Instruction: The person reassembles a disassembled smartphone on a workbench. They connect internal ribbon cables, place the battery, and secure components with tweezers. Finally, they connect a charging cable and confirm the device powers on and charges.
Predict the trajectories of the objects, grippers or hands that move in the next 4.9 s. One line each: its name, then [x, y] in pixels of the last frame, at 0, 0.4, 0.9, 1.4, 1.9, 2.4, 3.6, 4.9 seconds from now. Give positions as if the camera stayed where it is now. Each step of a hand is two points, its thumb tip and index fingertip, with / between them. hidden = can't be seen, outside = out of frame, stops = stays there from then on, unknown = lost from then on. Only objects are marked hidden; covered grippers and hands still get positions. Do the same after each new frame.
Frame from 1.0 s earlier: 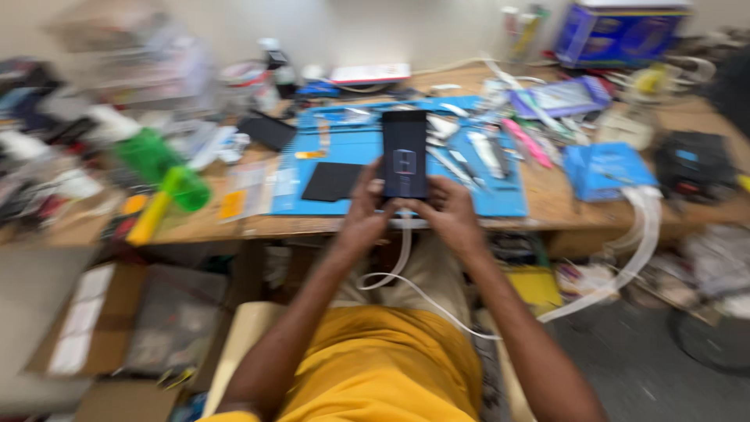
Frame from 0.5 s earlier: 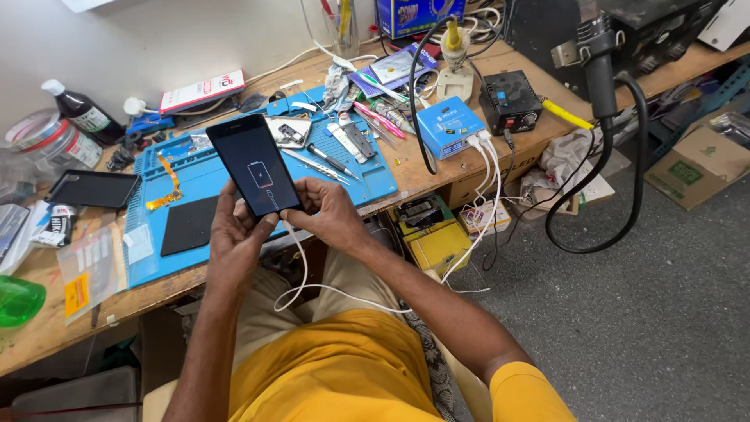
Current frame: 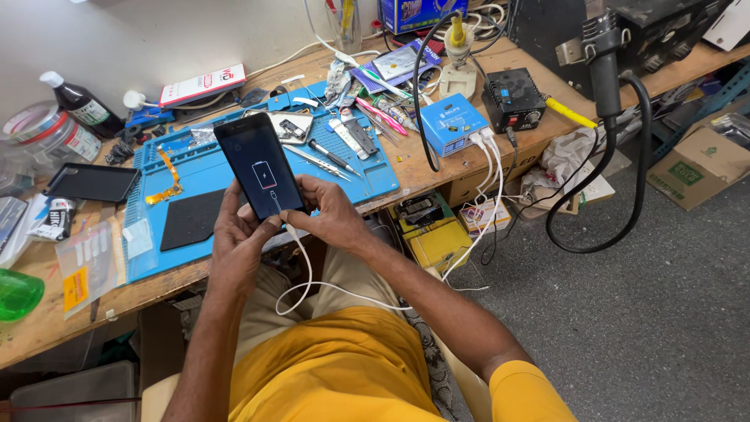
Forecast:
black smartphone: [259, 166] [271, 152] [281, 150] [291, 145] [294, 144] [299, 142] [292, 150] [286, 155]
white charging cable: [377, 302] [362, 308] [357, 310] [364, 311] [366, 311] [368, 311] [363, 308] [358, 304]
left hand: [278, 220]/[243, 173] [276, 213]/[230, 169] [289, 207]/[283, 191] [304, 216]/[301, 205] [303, 217]/[302, 208] [299, 215]/[301, 209] [278, 201]/[280, 202] [278, 205]/[278, 208]
right hand: [282, 216]/[277, 191] [286, 204]/[279, 179] [292, 201]/[289, 177] [295, 195]/[294, 167] [296, 195]/[297, 169] [296, 195]/[298, 169] [294, 203]/[290, 180] [293, 207]/[287, 185]

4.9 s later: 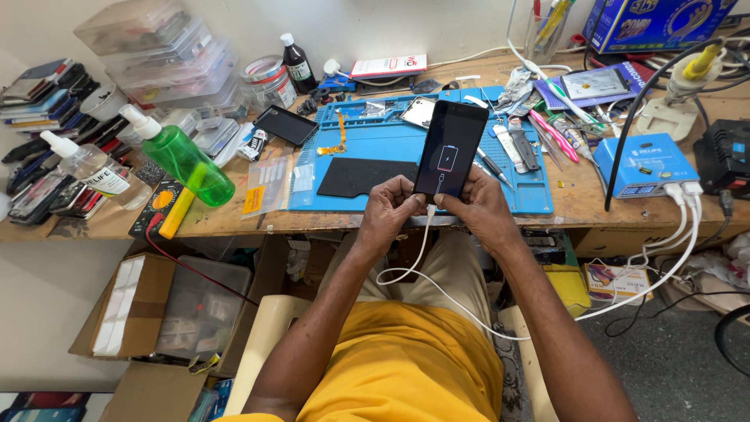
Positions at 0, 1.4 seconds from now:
black smartphone: [450, 150] [435, 154]
white charging cable: [466, 312] [487, 318]

